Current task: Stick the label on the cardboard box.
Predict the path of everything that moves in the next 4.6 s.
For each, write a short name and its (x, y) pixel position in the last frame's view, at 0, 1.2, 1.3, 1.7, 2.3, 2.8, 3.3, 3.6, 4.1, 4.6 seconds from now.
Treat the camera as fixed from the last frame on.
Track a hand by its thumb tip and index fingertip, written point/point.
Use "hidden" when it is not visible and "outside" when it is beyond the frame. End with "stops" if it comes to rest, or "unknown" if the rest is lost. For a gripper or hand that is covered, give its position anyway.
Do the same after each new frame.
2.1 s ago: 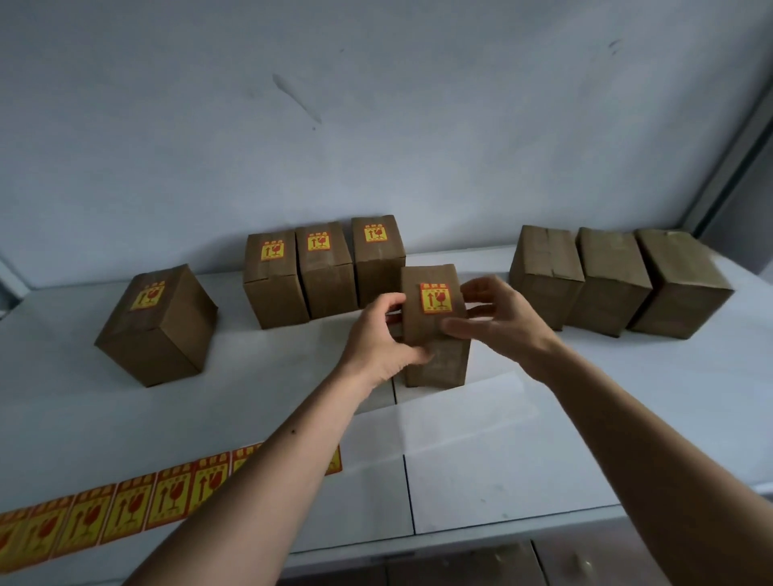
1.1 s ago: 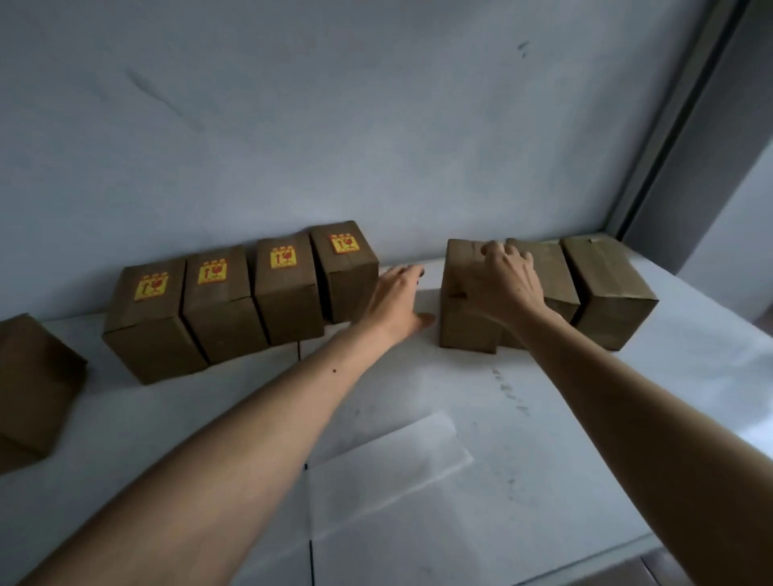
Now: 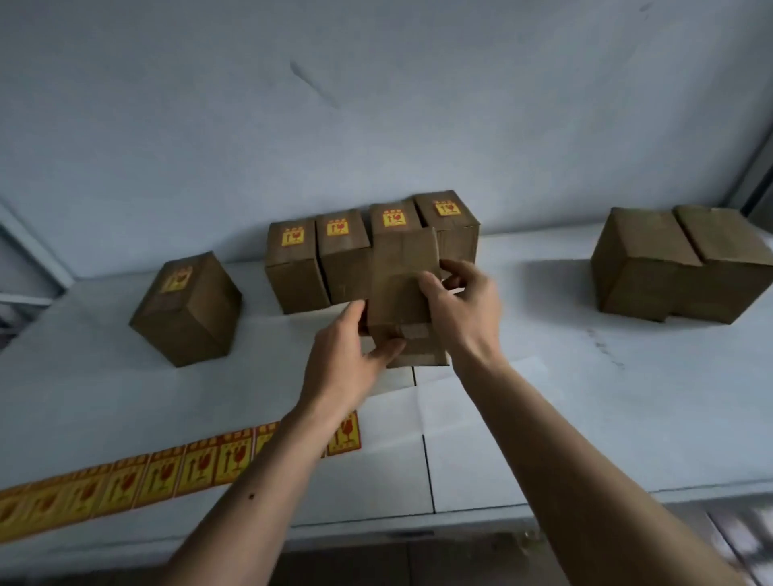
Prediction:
brown cardboard box: (406, 296) (358, 322) (358, 322) (358, 322) (363, 318) (366, 319) (366, 320) (366, 320) (371, 321) (386, 316)
strip of yellow fragile labels: (199, 466) (199, 466) (206, 463) (138, 424) stops
yellow and red fragile label: (344, 433) (351, 428) (361, 421) (376, 306) (362, 281) (366, 285) (367, 293) (369, 291) (372, 294) (383, 290)
left hand: (403, 337)/(386, 305) (349, 425)/(336, 395) (337, 416)/(330, 395) (348, 362)/(310, 345) (372, 308)/(336, 286) (349, 277)/(337, 287) (354, 287)/(339, 293) (352, 284)/(339, 291) (364, 260)/(347, 285) (378, 312)/(370, 297)
right hand: (426, 267)/(438, 256) (359, 403)/(361, 399) (369, 396)/(371, 397) (392, 297)/(397, 302) (365, 271)/(374, 271) (363, 271)/(373, 270) (358, 262)/(393, 256) (365, 284)/(400, 265) (370, 266)/(402, 261) (385, 293)/(410, 274)

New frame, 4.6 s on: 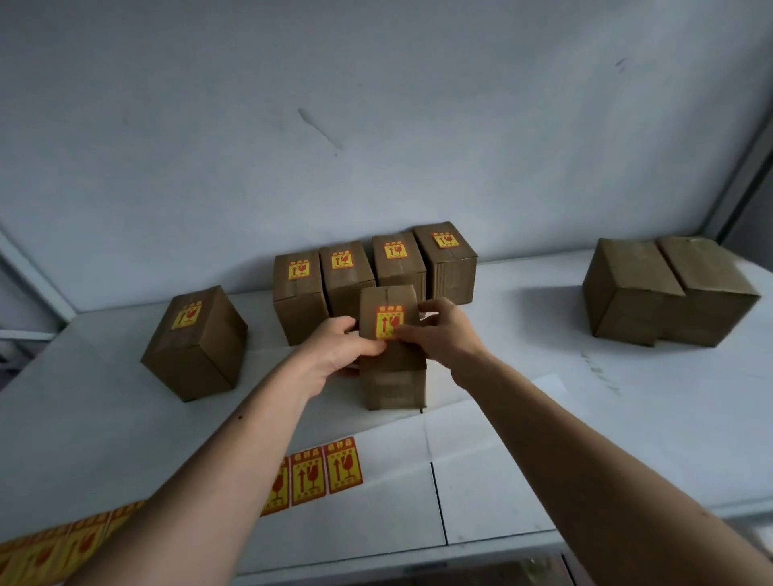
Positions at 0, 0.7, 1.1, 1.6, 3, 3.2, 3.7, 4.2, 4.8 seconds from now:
brown cardboard box: (393, 347) (523, 286) (501, 255) stops
brown cardboard box: (629, 291) (629, 291) (629, 288) (621, 285) (376, 345) (365, 352) stops
brown cardboard box: (708, 290) (708, 290) (708, 290) (708, 290) (442, 337) (423, 346) (418, 354) stops
strip of yellow fragile labels: (121, 526) (121, 526) (121, 526) (121, 526) (121, 526) (121, 526) (196, 518) (178, 527) (179, 520)
yellow and red fragile label: (389, 321) (521, 262) (497, 232) stops
yellow and red fragile label: (343, 464) (343, 464) (343, 464) (343, 464) (343, 464) (343, 464) (343, 464) (364, 458) (373, 303)
left hand: (387, 345)/(379, 331) (511, 293)/(505, 272) (557, 285)/(552, 255) (637, 335)/(609, 295) (394, 387)/(337, 337) (372, 393)/(326, 359) (335, 478)/(326, 445) (347, 456)/(338, 438) (366, 332)/(324, 313)
right hand: (393, 326)/(415, 306) (542, 289)/(557, 270) (610, 263)/(613, 244) (644, 283)/(639, 290) (453, 323)/(468, 319) (439, 331)/(453, 326) (369, 442)/(370, 434) (367, 438)/(370, 441) (375, 298)/(374, 290)

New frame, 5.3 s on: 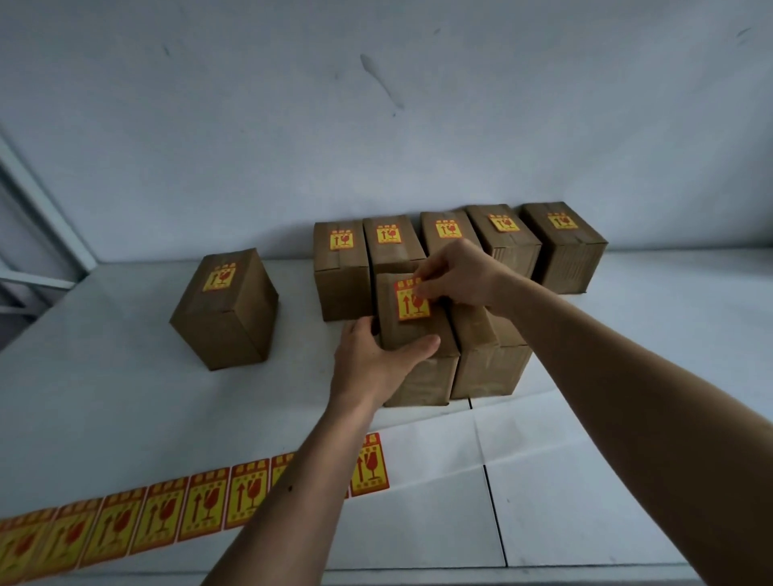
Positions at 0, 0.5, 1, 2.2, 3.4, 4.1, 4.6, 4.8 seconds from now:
strip of yellow fragile labels: (205, 503) (205, 503) (205, 503) (205, 503) (144, 560) (312, 502) stops
yellow and red fragile label: (370, 464) (370, 464) (370, 464) (370, 464) (403, 448) (483, 291) stops
left hand: (447, 334)/(390, 314) (411, 302)/(377, 310) (413, 304)/(382, 312) (409, 312)/(379, 318) (340, 488)/(349, 429) (491, 327)/(437, 288) (490, 329)/(443, 290) (490, 329)/(444, 290)
right hand: (415, 287)/(412, 282) (410, 295)/(414, 280) (406, 276)/(430, 267) (413, 288)/(436, 280) (411, 411)/(417, 411) (487, 278)/(484, 271) (489, 281)/(485, 275) (485, 284)/(482, 274)

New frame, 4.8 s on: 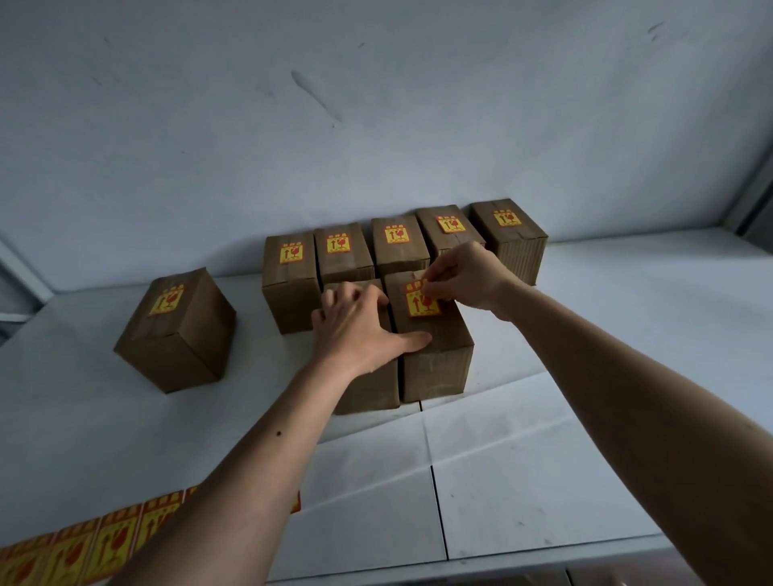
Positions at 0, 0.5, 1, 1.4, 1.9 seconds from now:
left hand: (428, 331)/(387, 296) (417, 306)/(381, 295) (420, 307)/(417, 282) (427, 318)/(410, 289) (416, 312)/(405, 306)
right hand: (425, 286)/(423, 277) (414, 290)/(426, 273) (422, 300)/(438, 290) (421, 290)/(434, 288) (429, 313)/(444, 295)

